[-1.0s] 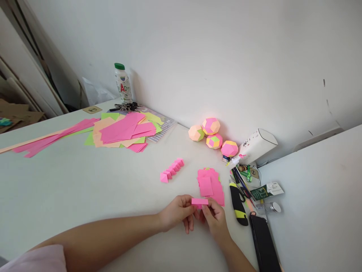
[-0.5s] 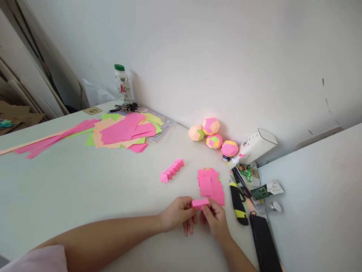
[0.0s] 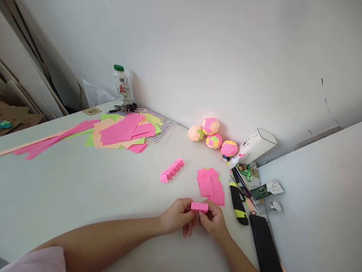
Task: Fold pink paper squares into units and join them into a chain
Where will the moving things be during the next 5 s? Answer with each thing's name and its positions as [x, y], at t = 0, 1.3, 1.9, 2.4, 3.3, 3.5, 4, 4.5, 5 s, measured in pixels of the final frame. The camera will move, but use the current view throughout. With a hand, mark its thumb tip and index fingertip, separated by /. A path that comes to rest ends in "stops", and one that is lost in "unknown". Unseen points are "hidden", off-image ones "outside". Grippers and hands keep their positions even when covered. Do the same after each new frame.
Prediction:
small creased pink paper square: [200, 207] [202, 205] [200, 205] [202, 204] [199, 214] [198, 216] [198, 213] [196, 210] [195, 211]
left hand: [200, 210]/[196, 215] [201, 209]/[197, 213] [200, 205]/[188, 202] [199, 204]/[196, 202] [201, 213]/[198, 208] [200, 215]/[205, 208] [201, 215]/[207, 204] [200, 211]/[203, 208] [200, 211]/[204, 211]
right hand: [199, 211]/[199, 214] [203, 209]/[200, 213] [202, 209]/[202, 215] [205, 209]/[203, 201] [202, 214]/[206, 220] [201, 214]/[205, 220] [201, 213]/[202, 221] [201, 210]/[199, 214] [202, 208]/[203, 208]

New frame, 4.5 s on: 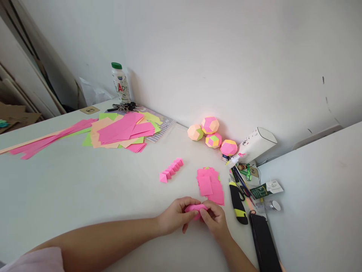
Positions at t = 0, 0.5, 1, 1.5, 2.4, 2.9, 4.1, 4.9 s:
small creased pink paper square: [196, 210] [194, 211] [194, 211] [194, 212] [194, 213] [195, 215] [195, 231] [195, 237]
left hand: [200, 211]/[202, 208] [200, 211]/[204, 211] [200, 212]/[202, 220] [200, 210]/[200, 222] [200, 210]/[191, 226] [198, 211]/[193, 220] [195, 216]/[198, 218] [194, 222]/[201, 222]
right hand: [201, 210]/[199, 214] [202, 207]/[202, 208] [202, 209]/[202, 211] [201, 210]/[202, 212] [201, 211]/[201, 213] [203, 208]/[201, 214] [197, 214]/[197, 220] [196, 221]/[195, 226]

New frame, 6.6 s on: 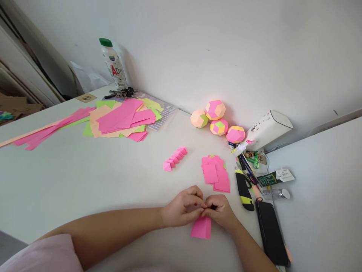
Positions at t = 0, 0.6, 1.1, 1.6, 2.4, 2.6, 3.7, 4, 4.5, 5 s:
left hand: [202, 210]/[206, 211] [202, 213]/[201, 215] [203, 217]/[203, 217] [201, 213]/[200, 212] [199, 202]/[203, 203] [198, 202]/[203, 207] [199, 205]/[201, 210] [198, 205]/[200, 213] [197, 200]/[198, 205] [197, 199]/[200, 205]
right hand: [200, 214]/[205, 216] [200, 216]/[206, 217] [198, 218]/[206, 219] [199, 216]/[203, 217] [201, 215]/[197, 204] [201, 214]/[198, 207] [200, 212]/[200, 211] [200, 213]/[200, 211] [201, 211]/[199, 205] [200, 217]/[195, 197]

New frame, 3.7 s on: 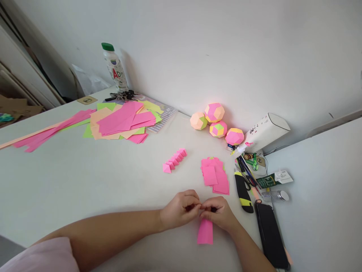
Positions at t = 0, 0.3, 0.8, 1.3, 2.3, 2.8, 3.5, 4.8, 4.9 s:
small creased pink paper square: [205, 230] [205, 230] [205, 228] [206, 233] [206, 215] [207, 213] [203, 196] [201, 200] [202, 200]
left hand: [198, 207]/[200, 212] [197, 207]/[199, 215] [196, 202]/[197, 207] [197, 201]/[200, 207] [200, 204]/[208, 194] [203, 209]/[206, 192] [205, 202]/[203, 186] [202, 196]/[201, 194] [202, 197]/[202, 195]
right hand: [200, 214]/[199, 213] [200, 215]/[199, 214] [201, 213]/[198, 207] [199, 219]/[194, 199] [213, 200]/[211, 193] [212, 196]/[212, 193] [207, 198]/[206, 200] [205, 199]/[200, 197] [205, 200]/[201, 197]

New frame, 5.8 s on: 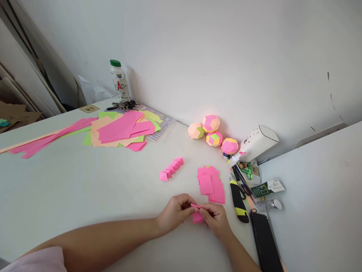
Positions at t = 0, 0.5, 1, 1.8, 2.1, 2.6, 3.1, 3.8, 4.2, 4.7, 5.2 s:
small creased pink paper square: [198, 213] [199, 215] [199, 214] [200, 216] [201, 218] [199, 213] [199, 210] [196, 205] [196, 207] stops
left hand: [198, 207]/[194, 209] [198, 206]/[193, 211] [196, 199]/[190, 205] [194, 208]/[192, 210] [196, 213]/[193, 216] [196, 207]/[190, 210] [195, 198]/[190, 205] [195, 196]/[191, 197] [196, 204]/[191, 201] [196, 205]/[194, 207] [195, 210]/[201, 205]
right hand: [200, 209]/[194, 208] [200, 209]/[195, 211] [202, 208]/[197, 211] [203, 209]/[201, 215] [200, 212]/[198, 215] [206, 208]/[206, 213] [205, 205]/[206, 209] [204, 206]/[202, 206] [200, 210]/[199, 202] [198, 212]/[200, 215] [201, 209]/[203, 213]

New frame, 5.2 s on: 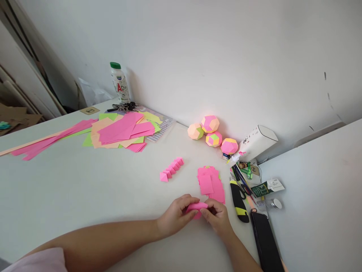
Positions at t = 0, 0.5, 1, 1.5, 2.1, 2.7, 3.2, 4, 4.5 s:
small creased pink paper square: [197, 209] [198, 212] [198, 213] [198, 213] [197, 215] stops
left hand: [195, 210]/[201, 205] [197, 211]/[199, 218] [195, 214]/[194, 224] [196, 214]/[193, 225] [199, 210]/[197, 222] [198, 210]/[188, 222] [199, 210]/[199, 222] stops
right hand: [201, 209]/[204, 213] [202, 209]/[202, 204] [203, 210]/[202, 209] [202, 210]/[203, 210] [203, 209]/[202, 208] [202, 210]/[202, 208] [202, 210]/[202, 210] [204, 207]/[206, 211] [210, 202]/[206, 204]

